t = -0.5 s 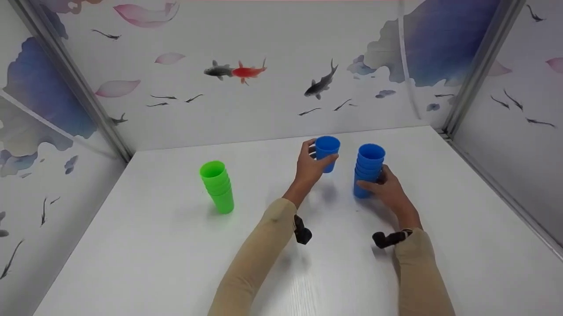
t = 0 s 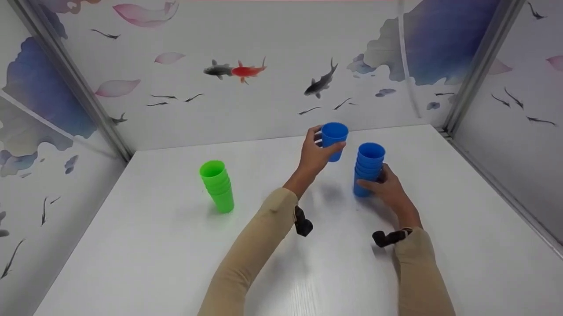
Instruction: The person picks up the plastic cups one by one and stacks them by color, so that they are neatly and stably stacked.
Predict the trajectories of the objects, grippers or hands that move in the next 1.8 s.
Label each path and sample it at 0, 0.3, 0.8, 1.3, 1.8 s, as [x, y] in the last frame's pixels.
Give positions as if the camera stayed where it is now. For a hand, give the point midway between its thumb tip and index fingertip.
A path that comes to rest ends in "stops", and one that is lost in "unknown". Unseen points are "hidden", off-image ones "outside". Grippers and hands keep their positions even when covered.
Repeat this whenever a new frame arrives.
blue plastic cup: [334, 141] [346, 132] [367, 120] [375, 130] [373, 141]
left hand: [336, 135] [348, 126] [369, 114] [376, 124] [374, 134]

